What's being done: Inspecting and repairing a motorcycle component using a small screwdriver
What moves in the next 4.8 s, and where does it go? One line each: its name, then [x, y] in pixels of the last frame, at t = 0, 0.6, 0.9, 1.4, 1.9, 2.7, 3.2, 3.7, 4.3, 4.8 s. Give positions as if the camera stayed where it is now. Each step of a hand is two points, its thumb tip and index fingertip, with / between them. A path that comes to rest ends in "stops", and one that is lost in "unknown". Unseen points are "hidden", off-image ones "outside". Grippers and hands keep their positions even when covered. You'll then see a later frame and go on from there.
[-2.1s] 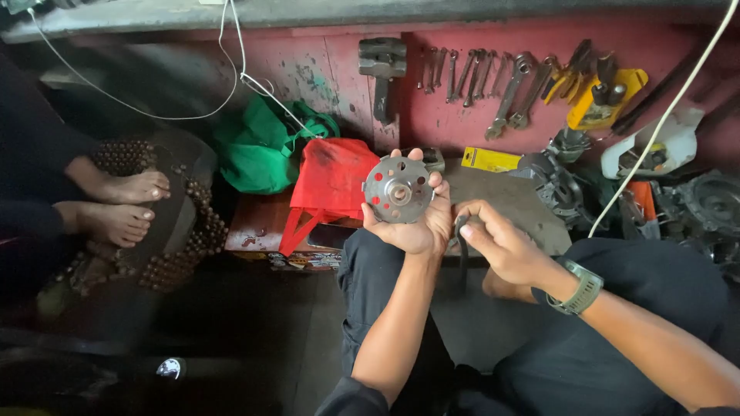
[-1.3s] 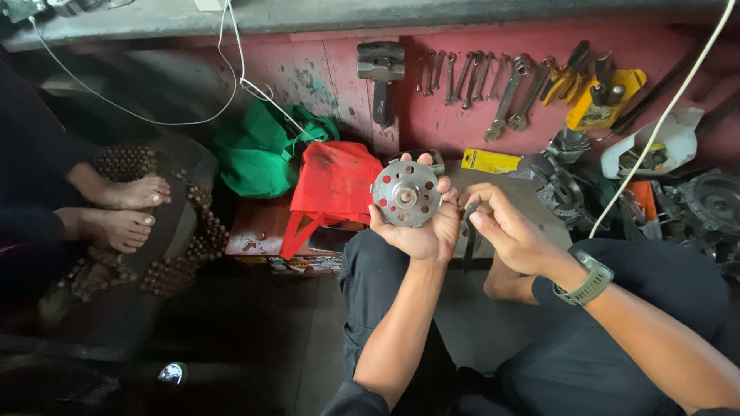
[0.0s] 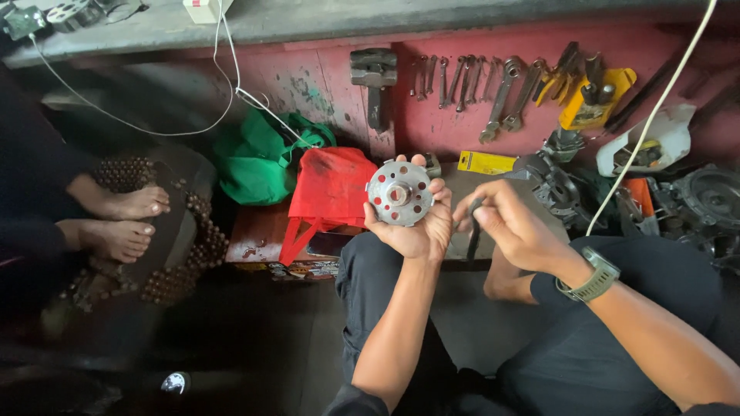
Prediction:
round perforated metal clutch hub with shaft: [400, 194] [439, 193] [447, 195] [462, 197] [460, 197] [471, 196] [464, 195] stops
thin flat blue-grey blade tool: [474, 232] [507, 204] [509, 201] [507, 200] [511, 194] [510, 181] hidden hidden [530, 154] [531, 151]
left hand: [360, 204]/[397, 156] [396, 194]/[436, 159] [415, 200]/[441, 154] [436, 203]/[451, 156] [436, 201]/[449, 155] [457, 203]/[460, 159] [446, 201]/[452, 158] [436, 202]/[451, 157] stops
right hand: [482, 208]/[472, 203] [488, 202]/[487, 186] [487, 200]/[484, 183] [494, 199]/[486, 180] [495, 194]/[496, 176] [505, 189]/[501, 170] [495, 198]/[483, 180] [495, 196]/[484, 186] [495, 200]/[480, 192] [492, 202]/[475, 194]

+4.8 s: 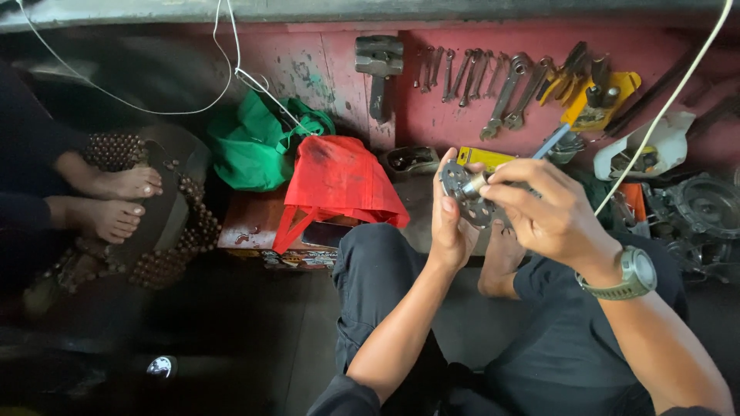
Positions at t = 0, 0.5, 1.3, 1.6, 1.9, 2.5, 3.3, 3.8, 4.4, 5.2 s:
round perforated metal clutch hub with shaft: [467, 193] [468, 193] [464, 193] [459, 193] [463, 196] [462, 199] [463, 198] [463, 201] [458, 203] [457, 204]
thin flat blue-grey blade tool: [547, 146] [553, 143] [546, 144] [539, 148] [546, 148] [543, 150] [535, 152] [540, 153] [541, 157] [543, 164]
left hand: [447, 200]/[454, 152] [460, 201]/[458, 153] [438, 194]/[457, 152] [426, 187]/[453, 148] [429, 190]/[459, 150] [434, 194]/[459, 149] [445, 198]/[467, 151] [444, 201]/[469, 152] [435, 200]/[462, 154] [432, 201]/[462, 155]

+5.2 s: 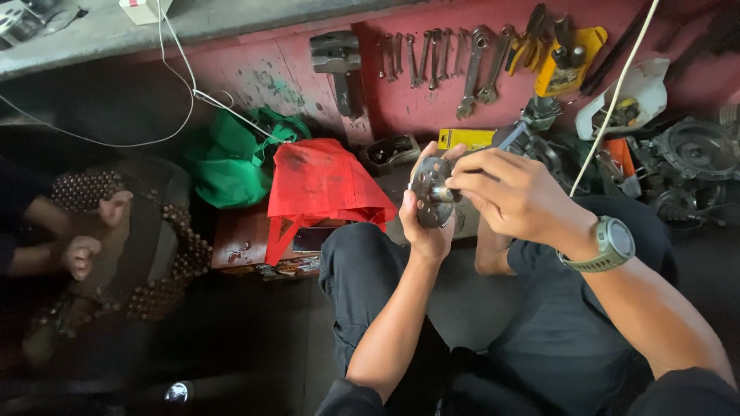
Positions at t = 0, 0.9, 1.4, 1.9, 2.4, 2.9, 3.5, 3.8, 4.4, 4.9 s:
left hand: [408, 193]/[432, 141] [407, 194]/[432, 141] [407, 194]/[432, 138] [398, 195]/[429, 139] [394, 194]/[428, 138] [392, 192]/[431, 139] stops

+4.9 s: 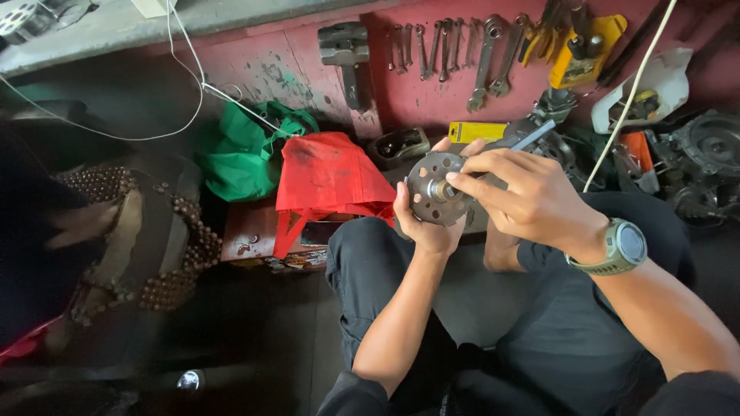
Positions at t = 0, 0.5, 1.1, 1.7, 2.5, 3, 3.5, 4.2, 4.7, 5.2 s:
right hand: [472, 182]/[455, 183] [464, 190]/[447, 194] [465, 195]/[446, 196] [465, 192]/[440, 196] [470, 188]/[448, 187] [471, 182]/[448, 182] [462, 192]/[447, 193] [466, 186]/[452, 187] [462, 190]/[448, 195] [468, 182]/[455, 182]

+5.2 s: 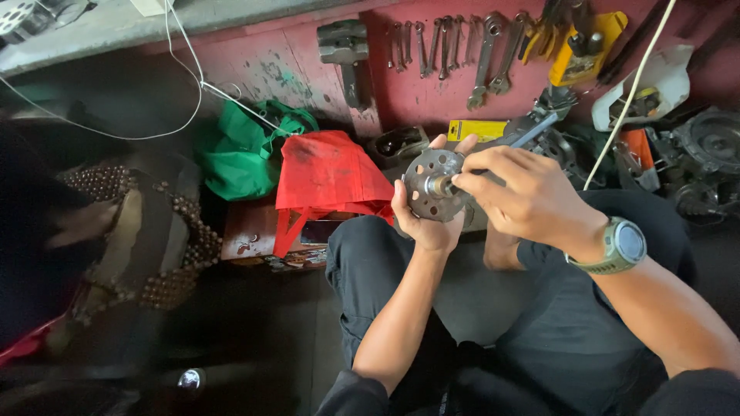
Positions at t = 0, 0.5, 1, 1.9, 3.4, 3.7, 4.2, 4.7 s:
thin flat blue-grey blade tool: [524, 139] [515, 144] [517, 145] [519, 149] [542, 134] [544, 134] [535, 143] [540, 139]
right hand: [470, 178]/[457, 178] [462, 191]/[447, 192] [466, 188]/[453, 186] [463, 189]/[455, 192] [496, 172]/[479, 163] [496, 175]/[479, 161] [490, 184]/[472, 175] [492, 173]/[474, 161]

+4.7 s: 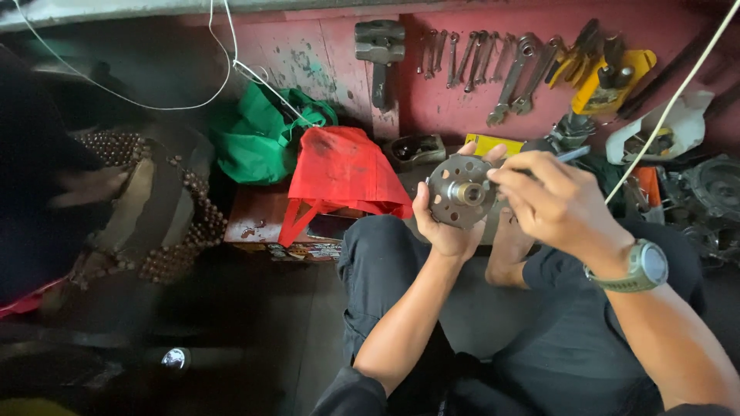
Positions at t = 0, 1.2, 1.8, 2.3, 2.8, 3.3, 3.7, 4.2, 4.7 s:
right hand: [511, 185]/[496, 171] [508, 198]/[490, 186] [510, 200]/[490, 184] [508, 198]/[488, 186] [508, 198]/[488, 185] [509, 200]/[489, 186] [507, 202]/[487, 188] [509, 197]/[490, 182] [502, 197]/[482, 187]

